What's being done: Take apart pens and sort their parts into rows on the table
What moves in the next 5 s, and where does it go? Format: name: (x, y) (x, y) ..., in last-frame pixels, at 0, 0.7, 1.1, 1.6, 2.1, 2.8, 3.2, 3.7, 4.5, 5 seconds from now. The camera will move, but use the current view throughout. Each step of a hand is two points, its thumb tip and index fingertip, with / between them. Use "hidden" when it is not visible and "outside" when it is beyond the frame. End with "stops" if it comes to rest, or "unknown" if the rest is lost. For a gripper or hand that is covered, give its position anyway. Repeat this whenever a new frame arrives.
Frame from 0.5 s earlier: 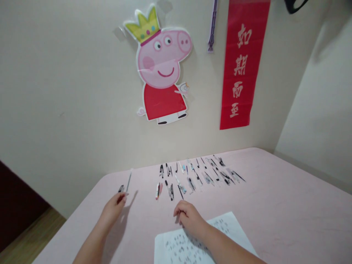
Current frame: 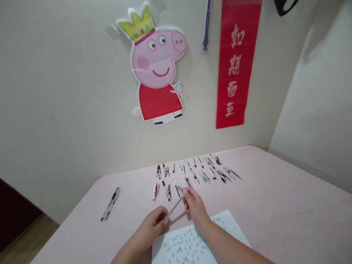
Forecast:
translucent gray pen: (176, 205) (169, 214) (168, 215) (166, 216) (164, 211) (153, 206) (154, 207) (158, 202) stops
left hand: (169, 219)/(167, 220) (168, 217)/(171, 218) (168, 217)/(170, 222) (167, 218)/(170, 222) (166, 215)/(168, 213) (158, 204)/(161, 204) (149, 196)/(151, 192) (158, 201)/(156, 196) (163, 202)/(162, 200) (163, 201)/(161, 201)
right hand: (183, 190)/(181, 193) (168, 213)/(171, 213) (167, 215)/(170, 215) (167, 215)/(171, 216) (173, 207)/(173, 208) (179, 211)/(174, 205) (176, 207)/(173, 211) (174, 205)/(175, 216) (173, 208)/(176, 214) (173, 206)/(176, 213)

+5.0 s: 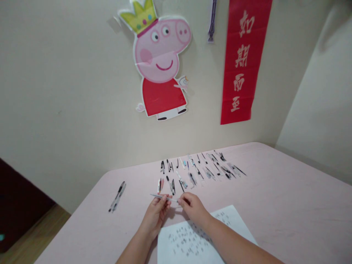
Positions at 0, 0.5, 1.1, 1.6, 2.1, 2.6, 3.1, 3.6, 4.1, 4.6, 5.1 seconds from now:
translucent gray pen: (164, 198) (164, 198) (162, 199) (163, 200) (163, 200) (163, 201) (162, 200) (161, 199) (154, 196) (146, 193) (162, 201)
thin black ink refill: hidden hidden hidden hidden hidden hidden hidden hidden (167, 198) (171, 188) (182, 187)
left hand: (167, 195)/(166, 195) (167, 197)/(166, 195) (170, 201)/(169, 194) (169, 198)/(167, 202) (170, 199)/(167, 202) (170, 199)/(168, 202) (168, 197)/(166, 201) (168, 196)/(165, 199) (161, 193)/(159, 194) (150, 192)/(150, 189) (164, 197)/(165, 198)
right hand: (177, 199)/(180, 206) (179, 201)/(179, 206) (179, 203)/(179, 203) (178, 204)/(178, 201) (179, 203)/(178, 205) (179, 200)/(179, 208) (180, 202)/(178, 202) (183, 200)/(177, 199) (181, 199)/(179, 202) (186, 190)/(185, 193) (180, 200)/(178, 201)

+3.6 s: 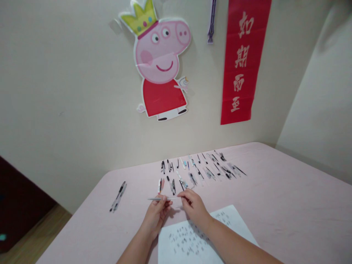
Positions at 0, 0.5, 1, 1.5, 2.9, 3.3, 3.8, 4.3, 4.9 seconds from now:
translucent gray pen: (162, 199) (154, 196) (147, 193) (162, 201) (174, 210) (162, 195) (152, 165) stops
thin black ink refill: hidden (167, 198) (172, 188) (182, 187) (168, 199) (162, 187) (155, 167) stops
left hand: (169, 195)/(165, 199) (161, 192)/(160, 194) (150, 191)/(151, 189) (164, 197)/(165, 197) (173, 203)/(176, 201) (162, 189)/(166, 188) (157, 165)/(154, 164) (159, 166)/(156, 165) (158, 169)/(155, 168)
right hand: (183, 200)/(177, 199) (181, 199)/(179, 202) (186, 190)/(185, 193) (181, 199)/(178, 200) (178, 206)/(173, 205) (182, 199)/(175, 194) (183, 198)/(177, 191) stops

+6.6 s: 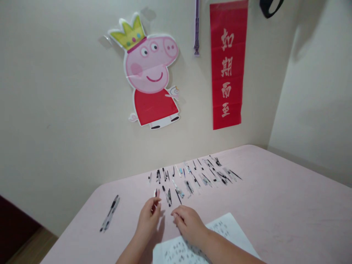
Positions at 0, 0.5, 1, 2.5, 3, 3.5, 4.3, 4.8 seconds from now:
clear pen with gray grip: (111, 216) (111, 216) (112, 213) (172, 211) (171, 214) (174, 213) (172, 213) (171, 215)
left hand: (159, 203)/(160, 201) (154, 214)/(155, 212) (112, 216)/(109, 213) (172, 220)/(170, 222) (171, 221)/(173, 219) (173, 219)/(174, 225) (170, 219)/(168, 227) (165, 220)/(167, 224)
right hand: (176, 216)/(171, 219) (176, 220)/(171, 225) (176, 220)/(171, 225) (177, 201)/(179, 209) (177, 200)/(176, 206) (177, 202)/(174, 206) (176, 203)/(181, 210) (175, 203)/(180, 214)

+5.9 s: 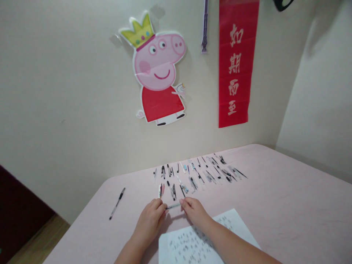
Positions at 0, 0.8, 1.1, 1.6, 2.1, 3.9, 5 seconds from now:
clear pen with gray grip: (174, 206) (175, 206) (176, 203) (177, 202) (178, 201) (176, 203) (185, 201)
thin black ink refill: hidden hidden hidden hidden (177, 202) (176, 202) (186, 193)
left hand: (165, 210)/(168, 213) (164, 211)/(167, 215) (164, 212)/(170, 207) (166, 212)/(172, 208) (167, 212)/(169, 209) (170, 210)/(168, 214) (156, 208)/(157, 205)
right hand: (179, 199)/(182, 211) (180, 204)/(181, 204) (182, 198)/(183, 197) (185, 192)/(188, 195) (189, 189)/(191, 193) (183, 194)/(182, 194) (184, 194)/(185, 194)

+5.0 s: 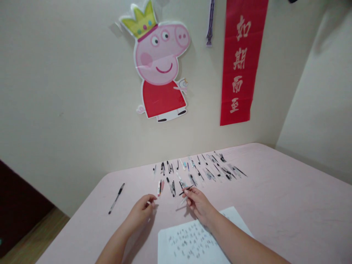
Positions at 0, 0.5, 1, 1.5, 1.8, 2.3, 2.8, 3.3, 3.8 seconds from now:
clear pen with gray grip: (185, 198) (186, 199) (186, 199) (186, 199) (184, 207) (173, 211) (173, 213) (159, 201) (139, 192)
thin black ink refill: (186, 190) (186, 191) (186, 191) (186, 191) (182, 197) (177, 203) (175, 208) (157, 195) (137, 194)
small black and clear pen piece: (152, 203) (141, 202) (143, 202) (147, 199) stops
left hand: (156, 204)/(156, 201) (138, 205)/(143, 205) (137, 205)/(141, 207) (138, 203)/(142, 201) (159, 200)/(161, 197) (177, 203)/(178, 203) (176, 203)/(178, 203) (164, 200)/(162, 194) (142, 194)/(142, 188)
right hand: (184, 190)/(185, 191) (184, 191)/(185, 191) (184, 191)/(185, 191) (184, 191)/(185, 191) (180, 197)/(182, 200) (171, 208)/(176, 210) (176, 211)/(171, 203) (183, 200)/(179, 191) (183, 197)/(180, 190)

